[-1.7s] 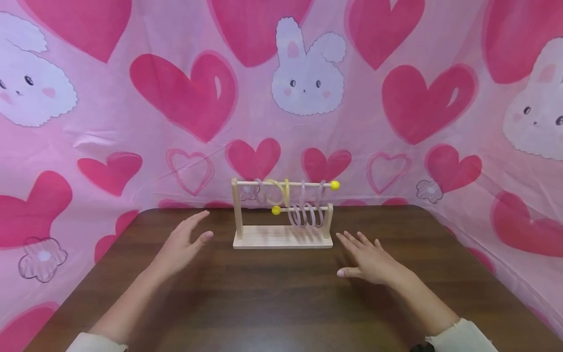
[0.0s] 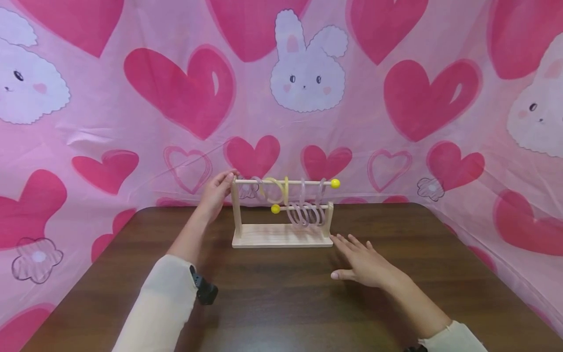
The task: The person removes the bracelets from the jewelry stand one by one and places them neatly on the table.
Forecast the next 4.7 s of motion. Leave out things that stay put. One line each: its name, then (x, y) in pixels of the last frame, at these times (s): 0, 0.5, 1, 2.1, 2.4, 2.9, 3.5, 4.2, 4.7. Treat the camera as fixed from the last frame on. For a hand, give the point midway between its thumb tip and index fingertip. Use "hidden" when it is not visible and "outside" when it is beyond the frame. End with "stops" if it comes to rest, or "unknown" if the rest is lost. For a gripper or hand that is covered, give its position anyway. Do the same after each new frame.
translucent mauve bangle: (321, 192) (321, 192) (321, 192) (321, 192) (321, 192) (321, 191) (323, 190) (328, 187) (337, 184)

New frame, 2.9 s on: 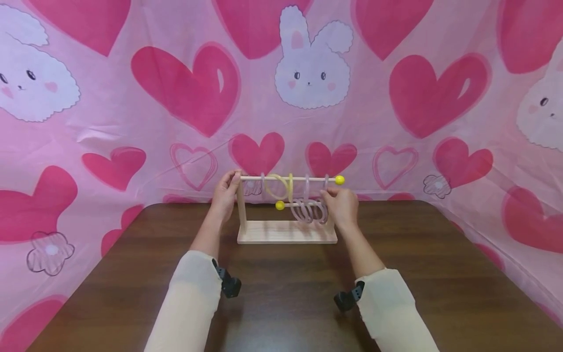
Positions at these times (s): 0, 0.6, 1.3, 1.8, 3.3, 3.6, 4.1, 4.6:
translucent mauve bangle: (325, 188) (327, 187) (333, 184) (341, 181) (344, 174) (337, 178) (318, 188) (302, 205)
right hand: (323, 190) (329, 189) (337, 186) (344, 184) (353, 181) (347, 182) (327, 190) (310, 203)

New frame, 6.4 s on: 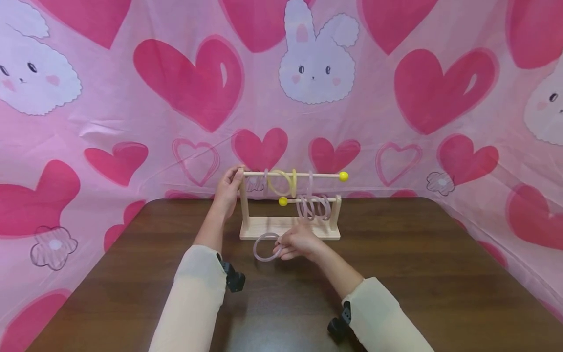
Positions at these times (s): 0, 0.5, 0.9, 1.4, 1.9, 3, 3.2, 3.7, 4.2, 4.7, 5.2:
translucent mauve bangle: (267, 247) (266, 257) (268, 259) (268, 262) stops
right hand: (276, 247) (275, 255) (276, 257) (278, 260) (280, 260) (282, 256) (282, 249) (284, 234) (288, 221) (294, 212) (302, 205)

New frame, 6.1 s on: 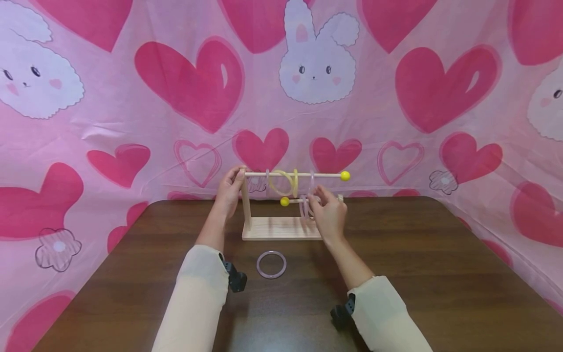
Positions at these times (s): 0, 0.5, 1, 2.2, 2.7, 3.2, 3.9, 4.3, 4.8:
translucent pale pink bangle: (311, 186) (312, 185) (313, 184) (314, 181) (320, 180) (325, 180) (333, 177) (339, 177) (346, 176)
right hand: (313, 191) (310, 189) (311, 190) (313, 186) (320, 186) (325, 186) (333, 184) (339, 184) (347, 182)

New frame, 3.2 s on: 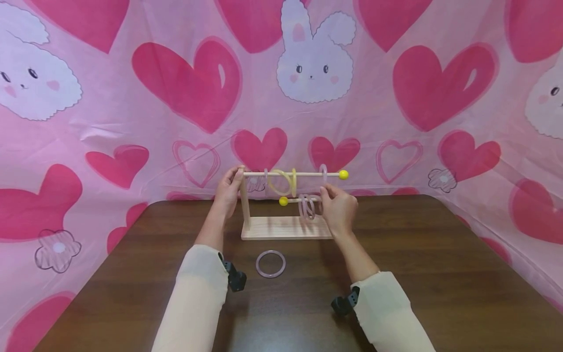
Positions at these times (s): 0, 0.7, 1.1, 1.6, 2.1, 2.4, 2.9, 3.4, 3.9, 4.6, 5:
translucent pale pink bangle: (323, 179) (331, 177) (337, 176) (344, 175) (355, 174) (360, 172) (351, 172) (342, 178) (334, 184) (324, 195) (318, 206)
right hand: (323, 185) (331, 183) (337, 183) (345, 181) (355, 180) (361, 176) (360, 179) (352, 183) (346, 188) (338, 197) (332, 205)

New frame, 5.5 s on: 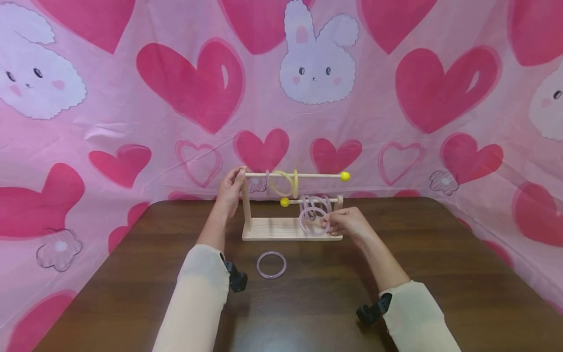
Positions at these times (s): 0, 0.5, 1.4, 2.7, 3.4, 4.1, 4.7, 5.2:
translucent pale pink bangle: (315, 222) (311, 235) (305, 258) (305, 261) stops
right hand: (326, 221) (321, 233) (316, 252) (316, 256) (315, 256) (306, 224) (303, 192) (300, 186)

